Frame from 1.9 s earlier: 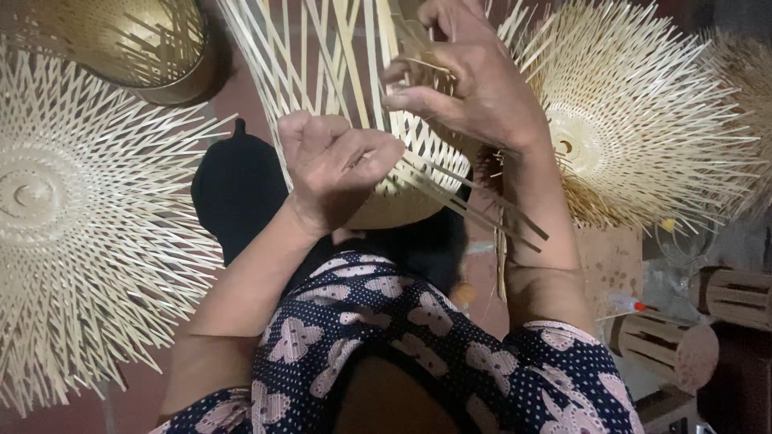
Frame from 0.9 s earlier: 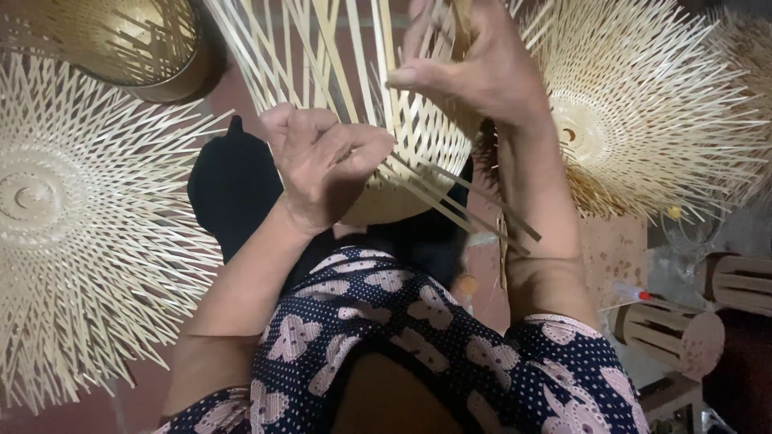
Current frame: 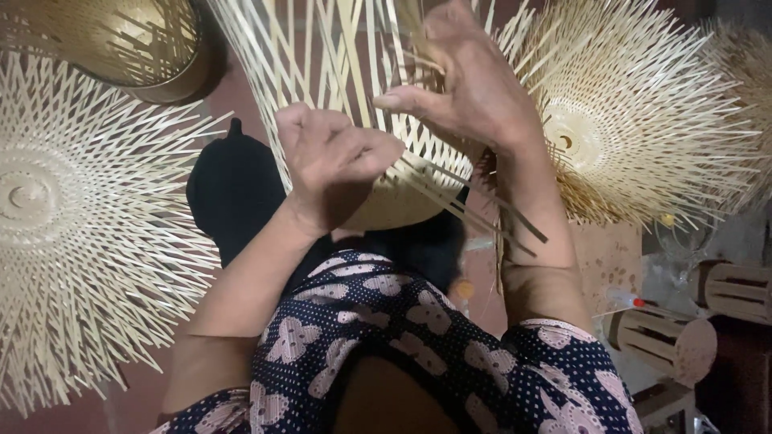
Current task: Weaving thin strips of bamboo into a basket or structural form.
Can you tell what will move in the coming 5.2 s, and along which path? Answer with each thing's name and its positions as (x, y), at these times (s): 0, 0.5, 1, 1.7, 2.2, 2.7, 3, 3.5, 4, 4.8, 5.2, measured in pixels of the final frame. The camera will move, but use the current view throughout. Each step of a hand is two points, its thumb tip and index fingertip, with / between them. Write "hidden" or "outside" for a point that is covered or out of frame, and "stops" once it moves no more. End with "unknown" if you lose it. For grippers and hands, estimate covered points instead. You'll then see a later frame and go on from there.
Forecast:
left hand: (392, 142)/(374, 155) (378, 136)/(372, 156) (381, 126)/(363, 124) (375, 145)/(369, 126) (375, 141)/(385, 146) (372, 137)/(362, 134) (360, 138)/(366, 136) (322, 101)/(308, 41) (359, 124)/(356, 112) (362, 127)/(349, 113) (389, 149)/(377, 126)
right hand: (382, 109)/(399, 53) (385, 116)/(385, 57) (401, 119)/(400, 90) (391, 96)/(408, 67) (372, 109)/(391, 66) (393, 84)/(398, 78) (397, 63)/(429, 80) (406, 53)/(413, 68) (437, 67)/(440, 57) (414, 46)/(405, 17) (399, 80)/(404, 60)

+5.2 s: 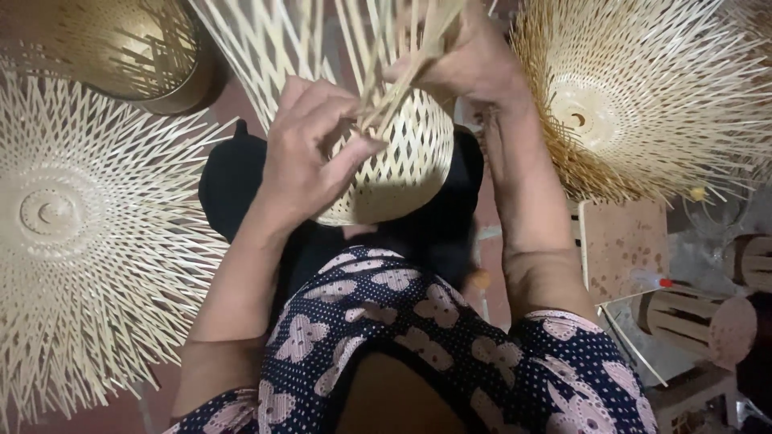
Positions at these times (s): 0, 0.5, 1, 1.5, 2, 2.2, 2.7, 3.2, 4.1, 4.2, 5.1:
partly woven bamboo basket with a wide base: (368, 121) (369, 122) (357, 122) (359, 119) (363, 118) (363, 122) (369, 124) (351, 128) (356, 129) stops
left hand: (383, 145)/(369, 123) (376, 131)/(377, 134) (378, 123)/(355, 119) (369, 115)/(360, 110) (362, 126)/(357, 122) (367, 125)/(370, 133) (368, 139)/(382, 140) (352, 120)/(357, 99) (365, 133)/(354, 122) (365, 131)/(361, 122) (356, 106)/(354, 111)
right hand: (389, 73)/(394, 52) (372, 92)/(404, 54) (399, 117)/(403, 96) (387, 106)/(392, 85) (390, 45)/(406, 30) (369, 87)/(390, 56) (358, 110)/(371, 72) (375, 109)/(387, 89) (383, 111)/(382, 91) (382, 93)/(383, 83) (374, 78)/(384, 73)

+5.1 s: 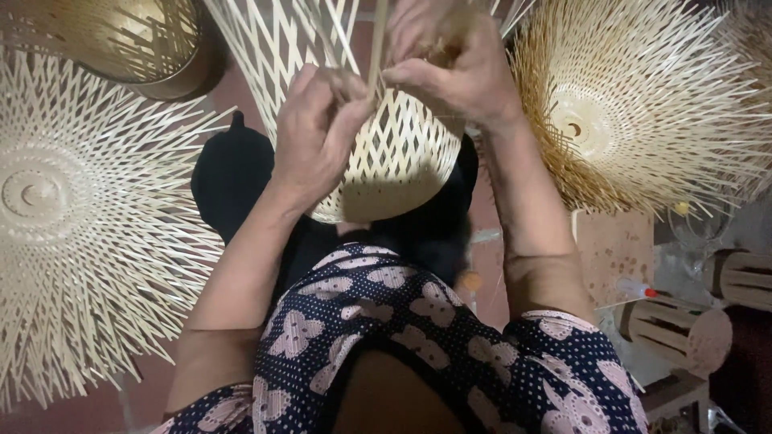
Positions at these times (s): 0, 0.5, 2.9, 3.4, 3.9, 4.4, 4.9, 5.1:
partly woven bamboo basket with a wide base: (370, 121) (373, 120) hidden hidden outside stops
flared woven bamboo basket form with a centre hole: (115, 29) (115, 29) (115, 29) (115, 29) (115, 29) (115, 29) (115, 29) outside
left hand: (367, 100)/(365, 105) (350, 113)/(369, 122) (296, 116)/(287, 114) (306, 122)/(294, 121) (311, 131)/(305, 132) (362, 142)/(355, 135) (398, 155)/(390, 147) (222, 93)/(222, 84)
right hand: (388, 72)/(398, 68) (382, 82)/(383, 47) unknown

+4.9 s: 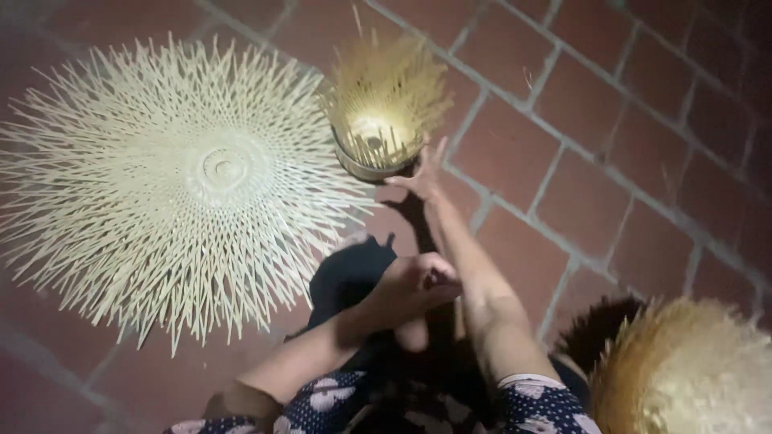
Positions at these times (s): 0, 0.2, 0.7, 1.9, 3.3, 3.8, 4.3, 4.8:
flared woven bamboo basket form with a centre hole: (384, 106) (379, 93) (376, 101) (481, 137) (533, 149) stops
large flat woven bamboo disc: (211, 172) (211, 172) (211, 172) (151, 106) (370, 107) (454, 85) (371, 78) (356, 78)
left hand: (457, 291)/(453, 283) (371, 195)/(373, 190) (348, 158)/(325, 140) (180, 183)/(131, 184) unknown
right hand: (387, 184)/(429, 131) (358, 147)/(405, 101) (379, 145)/(379, 141) (473, 152)/(501, 160) (410, 76)/(434, 40) (448, 70)/(438, 72) (411, 147)/(403, 150) (414, 164)/(406, 164)

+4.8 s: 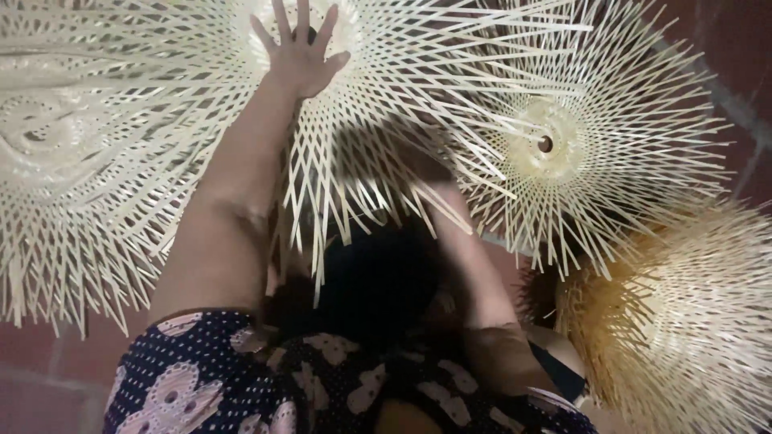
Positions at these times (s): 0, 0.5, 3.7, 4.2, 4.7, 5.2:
flared woven bamboo basket form with a centre hole: (563, 139) (563, 139) (551, 193) (522, 198) (539, 194) (512, 190)
large flat woven bamboo disc: (308, 36) (287, 39) hidden hidden (564, 44) (564, 44)
left hand: (345, 52)/(332, 6) (327, 55)/(310, 8) unknown
right hand: (396, 145)/(386, 142) (407, 163)/(398, 155) (718, 180)/(673, 158) (664, 195)/(629, 176) (682, 196)/(763, 183) (581, 160)/(635, 139)

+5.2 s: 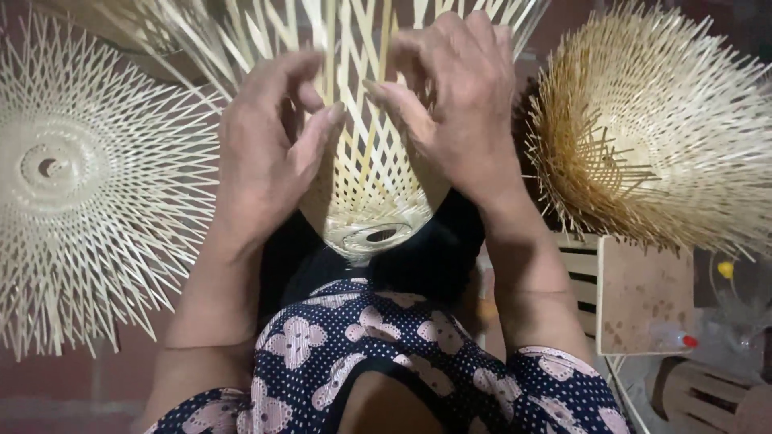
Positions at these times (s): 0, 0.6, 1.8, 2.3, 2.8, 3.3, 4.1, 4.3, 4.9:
flared woven bamboo basket form with a centre hole: (368, 133) (372, 134) (367, 130) (372, 129) (386, 130) (376, 132) (367, 130) (364, 135) (363, 136)
left hand: (335, 106)/(316, 59) (348, 108)/(335, 60) (358, 105)/(346, 70) (355, 83)/(349, 70) (367, 119)/(376, 119) (365, 89)/(351, 77) (325, 128)/(295, 101) (321, 120)/(289, 77) (348, 140)/(329, 91)
right hand: (374, 86)/(406, 39) (382, 68)/(389, 40) (392, 155)/(410, 100) (389, 160)/(401, 95) (351, 49)/(374, 30) (370, 83)/(379, 72) (352, 71)/(354, 34) (349, 63)/(358, 32) (378, 60)/(374, 59)

